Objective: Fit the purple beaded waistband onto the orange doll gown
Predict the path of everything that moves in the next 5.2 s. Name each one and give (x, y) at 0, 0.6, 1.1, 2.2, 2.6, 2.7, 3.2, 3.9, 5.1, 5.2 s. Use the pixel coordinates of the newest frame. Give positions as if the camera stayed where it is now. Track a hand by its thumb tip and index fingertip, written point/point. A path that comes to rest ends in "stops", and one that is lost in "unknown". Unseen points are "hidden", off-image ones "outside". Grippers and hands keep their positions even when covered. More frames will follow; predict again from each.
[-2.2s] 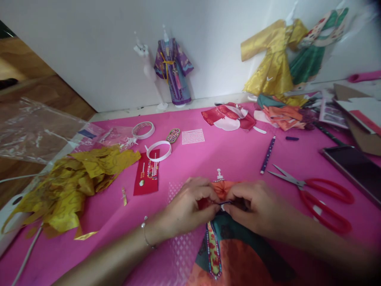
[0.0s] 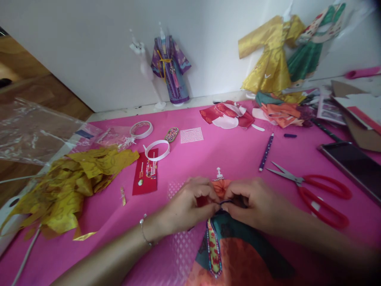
small white tape backing strip: (222, 206) (222, 206) (222, 206) (222, 206) (222, 206) (222, 206) (224, 206) (227, 207) (228, 189) (229, 188)
left hand: (219, 205)/(218, 211) (218, 204)/(218, 211) (219, 204)/(218, 211) (218, 204)/(218, 208) (217, 203)/(216, 208) (217, 203)/(215, 208) (219, 205)/(218, 210) (220, 204)/(219, 209) (219, 202)/(224, 203) (218, 202)/(225, 199)
right hand: (228, 204)/(230, 211) (227, 205)/(229, 212) (228, 205)/(232, 213) (227, 204)/(229, 213) (231, 201)/(232, 203) (234, 202)/(237, 209) (232, 205)/(230, 217) (239, 208)/(233, 215) (240, 200)/(237, 198) (242, 199)/(238, 198)

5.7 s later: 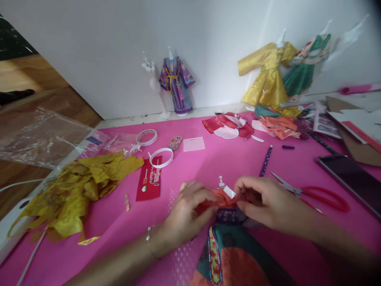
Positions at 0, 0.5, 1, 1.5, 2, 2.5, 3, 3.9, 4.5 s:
orange and green doll gown on mannequin: (230, 241) (227, 241) (227, 241) (226, 233) (226, 234) (227, 239) (228, 245) (236, 247) (239, 240)
small white tape backing strip: (229, 192) (225, 207) (220, 204) hidden hidden hidden hidden hidden hidden
left hand: (215, 206)/(219, 204) (219, 206)/(218, 208) (211, 201)/(212, 206) (189, 179)/(191, 182) (124, 146)/(121, 147) (136, 150)/(132, 145) (138, 147)/(132, 144) (221, 242)/(228, 233) (238, 256)/(238, 238)
right hand: (242, 204)/(239, 205) (229, 208)/(238, 218) (227, 200)/(230, 208) (229, 189)/(233, 199) (229, 189)/(232, 199) (231, 187)/(233, 197) (233, 184)/(235, 194) (240, 207)/(241, 216) (241, 204)/(242, 212)

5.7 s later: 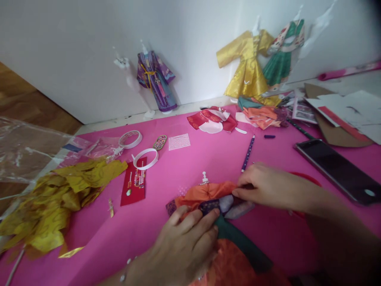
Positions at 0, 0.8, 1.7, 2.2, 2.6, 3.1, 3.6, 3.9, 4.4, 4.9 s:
left hand: (221, 249)/(219, 232) (220, 250)/(221, 229) (215, 250)/(220, 229) (217, 251)/(220, 233) (217, 253)/(220, 233) (218, 255)/(220, 233) (217, 254)/(221, 232) (218, 252)/(221, 230) (219, 255)/(222, 235) outside/(223, 235)
right hand: (237, 189)/(251, 202) (238, 185)/(245, 195) (231, 199)/(228, 205) (232, 198)/(225, 206) (232, 193)/(223, 200) (223, 197)/(223, 201) (224, 198)/(223, 201) (224, 199)/(224, 204) stops

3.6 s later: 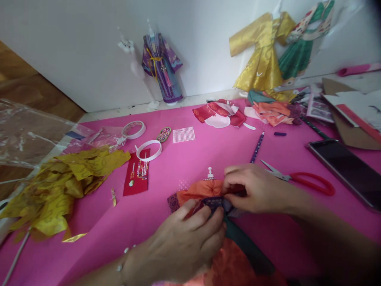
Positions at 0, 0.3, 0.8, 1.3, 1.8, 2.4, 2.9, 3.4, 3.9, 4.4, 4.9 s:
purple beaded waistband: (214, 203) (214, 203) (214, 203) (213, 205) (211, 206) (210, 207) stops
left hand: (221, 250)/(224, 228) (222, 248)/(225, 227) (222, 251)/(226, 231) (226, 282)/(227, 232) (227, 283)/(226, 233) (223, 274)/(226, 235) (225, 284)/(225, 235) stops
right hand: (230, 194)/(228, 197) (229, 196)/(230, 200) (229, 196)/(230, 200) (228, 196)/(230, 200) (237, 183)/(239, 192) (239, 199)/(241, 203) (240, 194)/(223, 204) (231, 198)/(223, 206) (230, 204)/(227, 212) (225, 204)/(224, 212) (237, 201)/(226, 212)

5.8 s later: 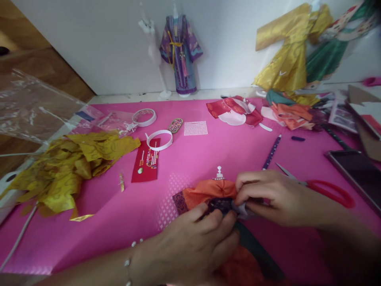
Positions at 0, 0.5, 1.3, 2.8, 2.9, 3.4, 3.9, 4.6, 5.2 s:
orange and green doll gown on mannequin: (242, 238) (242, 238) (241, 238) (242, 240) (240, 240) (234, 237) (220, 235) stops
purple beaded waistband: (221, 205) (221, 205) (217, 206) (214, 205) (214, 205) (212, 204) (219, 206) (218, 203) (217, 204)
left hand: (238, 279)/(234, 236) (236, 268)/(235, 236) (231, 257)/(236, 236) (235, 272)/(238, 239) (236, 277)/(238, 239) (223, 248)/(226, 240) (208, 210)/(208, 210) (211, 206)/(213, 216) (212, 208)/(212, 214)
right hand: (247, 201)/(238, 210) (240, 198)/(235, 205) (226, 202)/(225, 208) (220, 201)/(221, 204) (221, 200)/(220, 205) (223, 204)/(219, 209) (231, 195)/(232, 199) (228, 208)/(227, 219) (227, 209)/(227, 218)

